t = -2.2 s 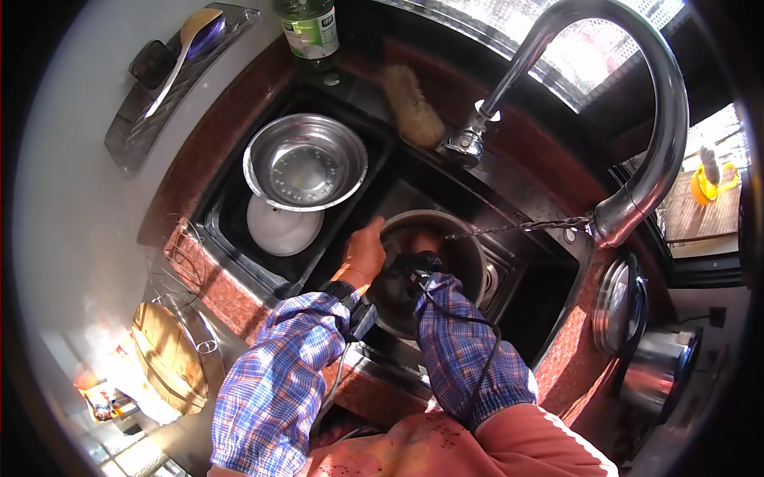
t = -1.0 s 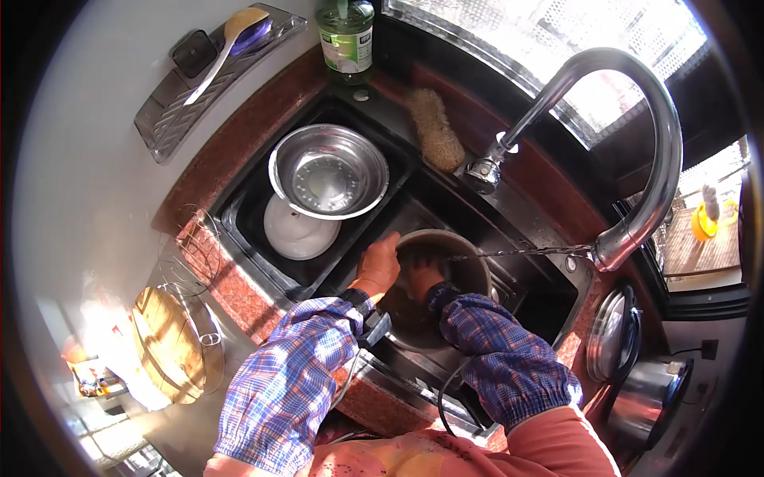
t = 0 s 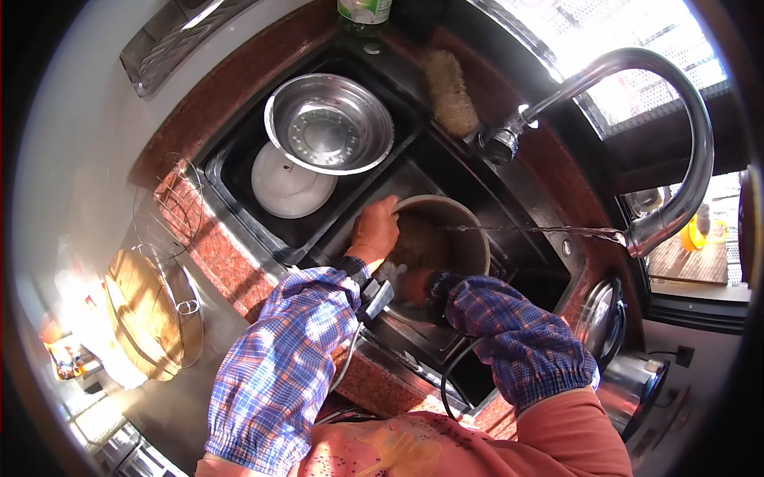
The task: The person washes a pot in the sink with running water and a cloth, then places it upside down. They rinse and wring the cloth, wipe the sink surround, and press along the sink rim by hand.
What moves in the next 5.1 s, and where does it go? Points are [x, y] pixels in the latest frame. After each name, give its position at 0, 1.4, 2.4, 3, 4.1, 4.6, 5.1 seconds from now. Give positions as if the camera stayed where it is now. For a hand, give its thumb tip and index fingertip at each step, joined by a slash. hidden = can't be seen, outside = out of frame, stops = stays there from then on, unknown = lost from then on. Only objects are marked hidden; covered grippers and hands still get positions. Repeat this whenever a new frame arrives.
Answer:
cream-colored cooker pot: [427, 253] [446, 236] [457, 249] [476, 253] [476, 254] [465, 247] [459, 244]
pale dishcloth: [392, 274] [461, 269] hidden hidden hidden [446, 258] hidden
left hand: [396, 215]/[398, 200] [469, 242]/[464, 195] [467, 250]/[481, 217] [477, 248]/[482, 220] [477, 254]/[484, 224] [473, 243]/[480, 214] [471, 235]/[476, 207]
right hand: [406, 297]/[404, 288] [444, 279]/[443, 242] [387, 281]/[379, 266] [434, 246]/[429, 226] [398, 230]/[403, 206] [452, 231]/[434, 224] [465, 214]/[449, 203]

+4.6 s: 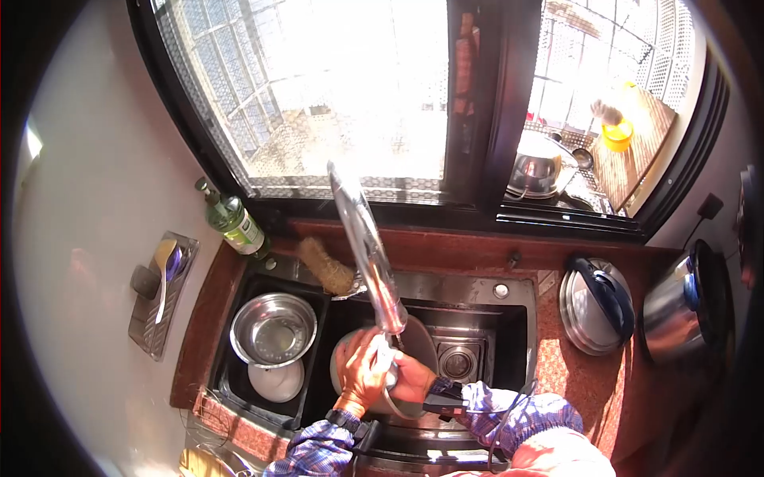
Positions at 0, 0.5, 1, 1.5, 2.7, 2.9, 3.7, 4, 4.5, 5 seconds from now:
pale dishcloth: [390, 376] hidden hidden hidden hidden hidden hidden hidden [402, 394] hidden
left hand: [389, 359]/[381, 337] [383, 355]/[376, 334] [388, 356]/[382, 336] [393, 357]/[387, 338] [401, 361]/[396, 339] [392, 358]/[390, 336] [401, 364]/[399, 345] [391, 365]/[389, 341] [391, 355]/[386, 338] [408, 363]/[404, 340]
right hand: [381, 357]/[366, 359] [380, 341]/[364, 341] [405, 370]/[401, 362] [384, 349]/[369, 350] [399, 376]/[390, 364] [387, 360]/[379, 348] [370, 370]/[363, 364] [385, 371]/[380, 359] [396, 391]/[386, 385] [403, 378]/[397, 370]

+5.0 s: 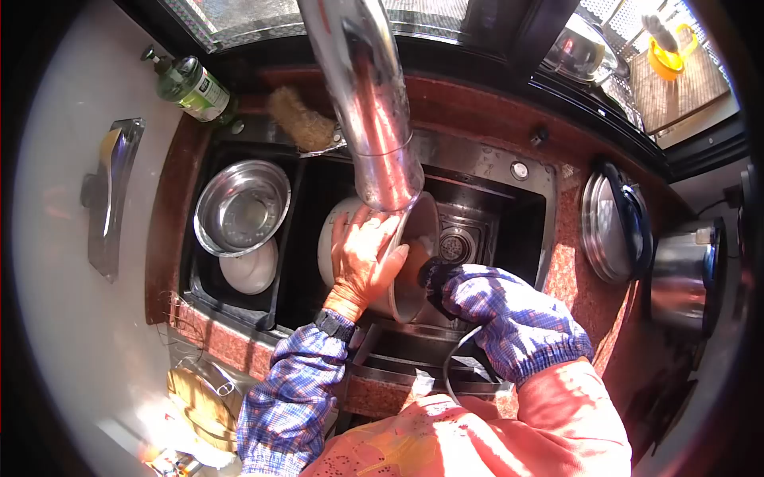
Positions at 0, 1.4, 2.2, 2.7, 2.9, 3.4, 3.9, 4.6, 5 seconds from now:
cream-colored cooker pot: [380, 254] [396, 258] [377, 273] [373, 290] [352, 290] [327, 293] [310, 340] [340, 386] [381, 347]
pale dishcloth: hidden hidden [382, 299] [406, 289] [416, 284] [442, 272] [439, 298] hidden hidden
left hand: [402, 250]/[399, 218] [336, 225]/[352, 223] [326, 266]/[316, 252] [362, 274]/[360, 261] [372, 276]/[365, 252] [347, 289]/[348, 266] [290, 320]/[277, 317] [238, 266]/[244, 268] [258, 234]/[256, 230]
right hand: [392, 261]/[385, 252] [509, 241]/[483, 225] [386, 337]/[387, 323] [378, 245]/[373, 234] [358, 283]/[356, 279] [432, 256]/[426, 259] [435, 310]/[430, 292] [412, 346]/[414, 336] [507, 294]/[464, 281]

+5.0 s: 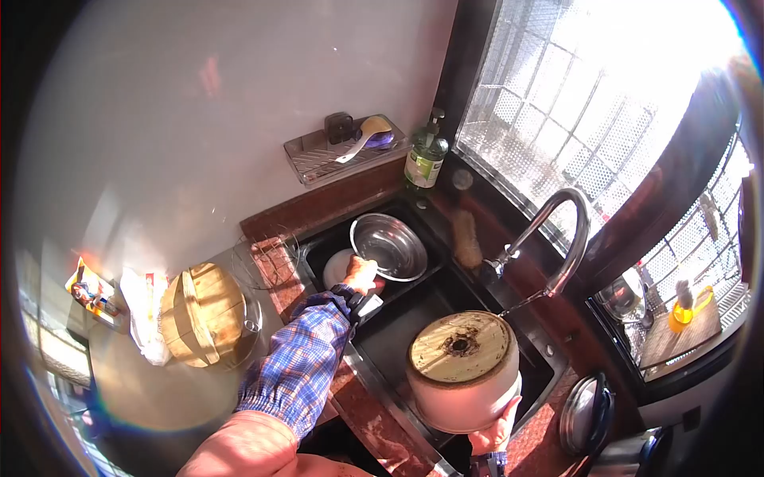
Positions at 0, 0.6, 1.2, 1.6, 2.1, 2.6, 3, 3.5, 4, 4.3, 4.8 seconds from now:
cream-colored cooker pot: [463, 370] [441, 356] [436, 297] [398, 255] [379, 241] [374, 253] [387, 258] stops
stainless steel bowl: [388, 247] [371, 252] [328, 347] [298, 371] [293, 378] [311, 363] [415, 344] [425, 340] [421, 329] stops
pale dishcloth: hidden hidden [456, 401] [456, 401] [456, 401] [456, 401] [456, 401] [456, 401] [453, 396] [496, 356] [501, 346]
left hand: [378, 272]/[373, 268] [345, 282]/[354, 283] [257, 377]/[274, 363] [241, 397]/[255, 382] [234, 407]/[245, 391] [256, 391]/[267, 373] [392, 356]/[393, 344] [432, 342]/[430, 332] [516, 313]/[515, 317] [475, 347]/[494, 334] [479, 321]/[468, 317]
right hand: [522, 394]/[498, 380] [496, 381]/[475, 363] [495, 326]/[474, 308] [472, 282]/[449, 265] [428, 262]/[410, 251] [409, 276]/[395, 301] [484, 358]/[457, 353] [432, 363]/[441, 356] [461, 399]/[463, 399] [489, 355]/[489, 351] [500, 335]/[508, 329]

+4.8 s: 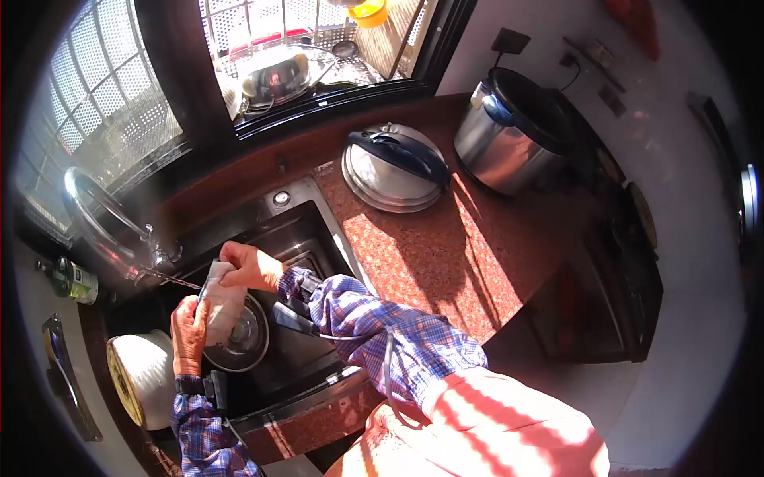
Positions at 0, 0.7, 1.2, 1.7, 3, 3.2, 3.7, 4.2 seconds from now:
pale dishcloth: [222, 303] [221, 314] [219, 315] [204, 319] [224, 330] [212, 318] [225, 324] [212, 316]
left hand: [204, 301]/[200, 310] [184, 310]/[186, 300] [195, 291]/[199, 288] [206, 306]/[217, 295] [214, 332]/[230, 332] [238, 323]/[232, 311] [207, 315]/[216, 308] [212, 329]/[222, 331]
right hand: [222, 282]/[221, 266] [213, 309]/[208, 288] [210, 311]/[211, 295] [207, 322]/[208, 311] [200, 308]/[211, 309] [195, 355]/[200, 344] [207, 295]/[214, 294] [201, 295]/[214, 294]

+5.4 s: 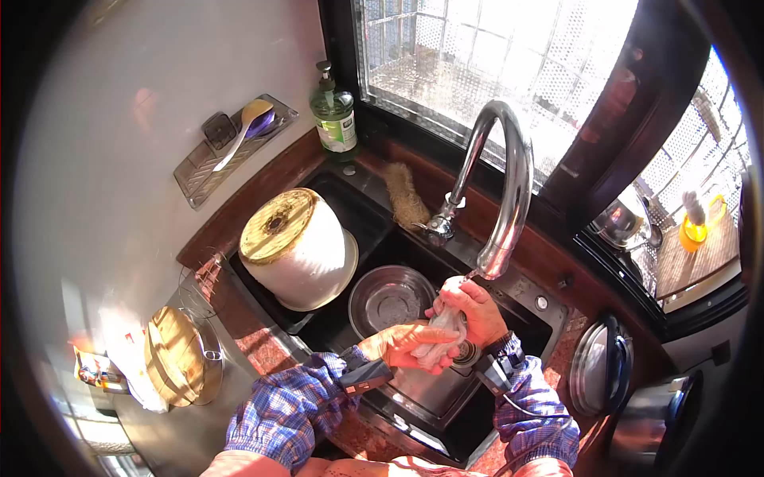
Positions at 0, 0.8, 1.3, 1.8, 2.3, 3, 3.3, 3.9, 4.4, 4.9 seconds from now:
pale dishcloth: [443, 333] [442, 343] [460, 352] [457, 358] [456, 362] [428, 361] [447, 374] [463, 398] [484, 376] hidden
left hand: [448, 328]/[461, 339] [444, 331]/[463, 351] [469, 372]/[454, 382] [457, 380]/[461, 371] [442, 386]/[440, 382] [429, 373]/[420, 361] [431, 383]/[436, 366] [427, 411]/[422, 385] [449, 375]/[454, 366] [364, 376]/[362, 372]
right hand: [450, 291]/[441, 291] [454, 320]/[442, 299] [458, 311]/[452, 332] [453, 325]/[445, 326] [461, 342]/[461, 326] [438, 368]/[432, 357] [451, 369]/[452, 362] [501, 363]/[501, 344] [554, 340]/[541, 324] [485, 226]/[484, 219]

